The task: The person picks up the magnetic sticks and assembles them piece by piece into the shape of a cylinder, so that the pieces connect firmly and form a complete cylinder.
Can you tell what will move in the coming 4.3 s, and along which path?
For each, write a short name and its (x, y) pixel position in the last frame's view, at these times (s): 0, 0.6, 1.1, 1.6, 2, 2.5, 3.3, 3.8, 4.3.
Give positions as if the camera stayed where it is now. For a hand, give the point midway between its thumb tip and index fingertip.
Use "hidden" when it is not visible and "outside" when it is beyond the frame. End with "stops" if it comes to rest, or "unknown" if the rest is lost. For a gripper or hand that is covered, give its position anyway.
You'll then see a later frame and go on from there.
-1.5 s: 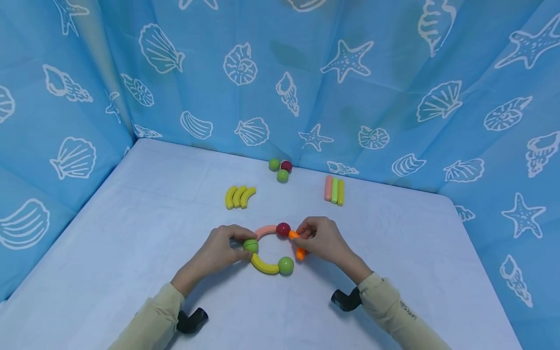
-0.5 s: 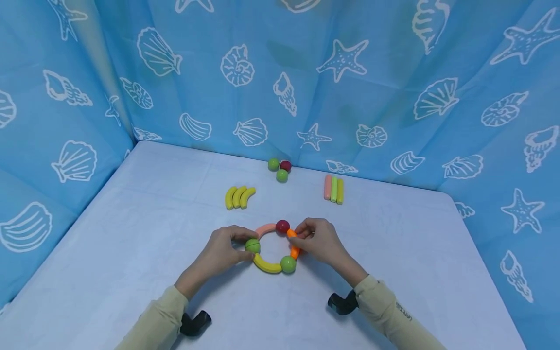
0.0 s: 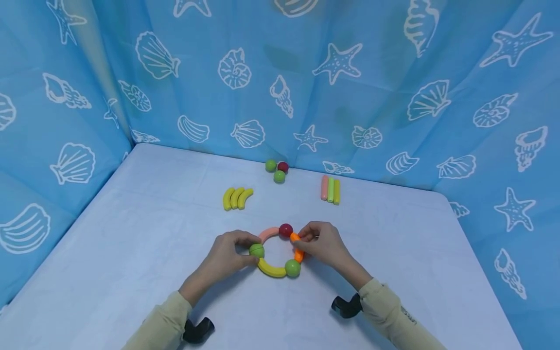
right hand: (299, 238) (303, 238) (304, 238) (304, 237) (310, 231) (337, 212) (345, 194) (343, 188) (341, 188)

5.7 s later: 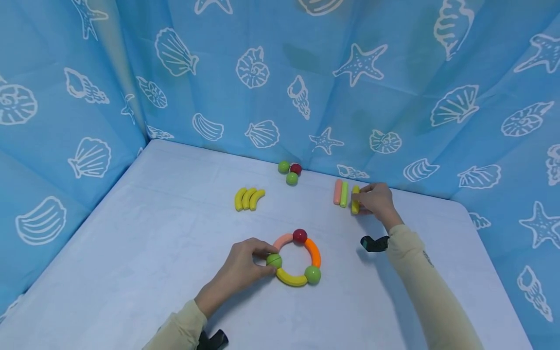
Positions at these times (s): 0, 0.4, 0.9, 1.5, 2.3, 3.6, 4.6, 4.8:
yellow straight magnetic stick: (355, 199) (355, 205) (351, 212) (344, 218) (331, 221) (312, 217) (306, 220) (306, 221)
right hand: (358, 194) (358, 200) (354, 205) (347, 211) (334, 214) (316, 212) (309, 218) (309, 219)

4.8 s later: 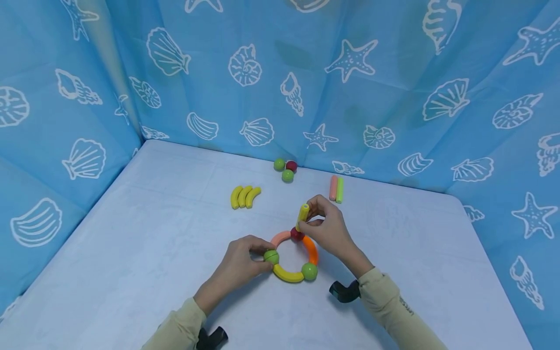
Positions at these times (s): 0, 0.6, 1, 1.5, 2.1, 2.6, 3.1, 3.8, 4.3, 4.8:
right hand: (304, 215) (302, 215) (305, 215) (318, 217) (338, 210) (345, 205) (348, 201) (348, 194) (349, 190) (347, 187)

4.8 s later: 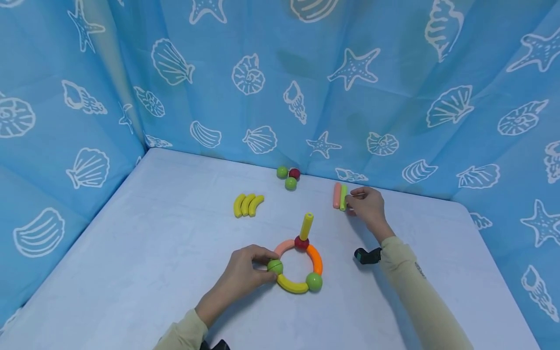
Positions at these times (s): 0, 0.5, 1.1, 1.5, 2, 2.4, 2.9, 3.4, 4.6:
light green straight magnetic stick: (344, 197) (344, 198) (344, 198) (345, 200) (348, 201) (350, 202) (349, 206) (351, 210) (343, 225)
right hand: (351, 194) (349, 191) (348, 193) (346, 193) (351, 194) (352, 195) (352, 198) (354, 203) (346, 217)

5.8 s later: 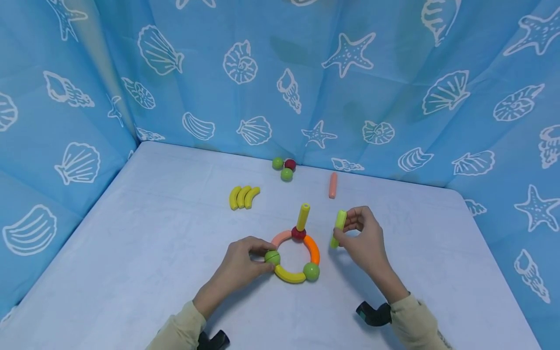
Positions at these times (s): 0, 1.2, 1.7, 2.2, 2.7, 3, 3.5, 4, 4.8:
light green straight magnetic stick: (339, 228) (332, 242) (327, 249) (322, 254) (320, 257) stops
right hand: (341, 220) (335, 235) (330, 243) (325, 248) (322, 252) (318, 255) (315, 260) (314, 262) (315, 265)

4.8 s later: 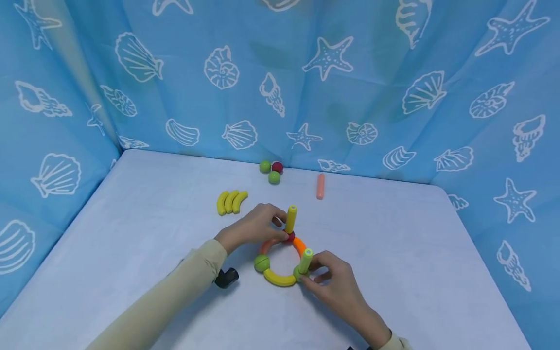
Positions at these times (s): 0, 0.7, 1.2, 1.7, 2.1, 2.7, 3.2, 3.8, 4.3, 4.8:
orange curved magnetic stick: (300, 246) (300, 248) (296, 249) (294, 247) (289, 246) (287, 245) (282, 245) (274, 244) (271, 245) (269, 246)
yellow straight magnetic stick: (291, 220) (286, 225) (278, 231) (273, 235) (269, 240) (267, 244) (267, 256) (267, 260) stops
light green straight magnetic stick: (305, 261) (310, 262) (314, 256) (313, 251) (311, 247) (310, 244) (305, 238) (296, 231) (292, 228) (290, 226)
left hand: (294, 230) (291, 236) (283, 243) (280, 247) (277, 249) (277, 252) (274, 260) (271, 264) stops
right hand: (305, 267) (308, 269) (312, 263) (313, 258) (312, 253) (308, 251) (304, 245) (296, 239) (291, 236) (289, 234)

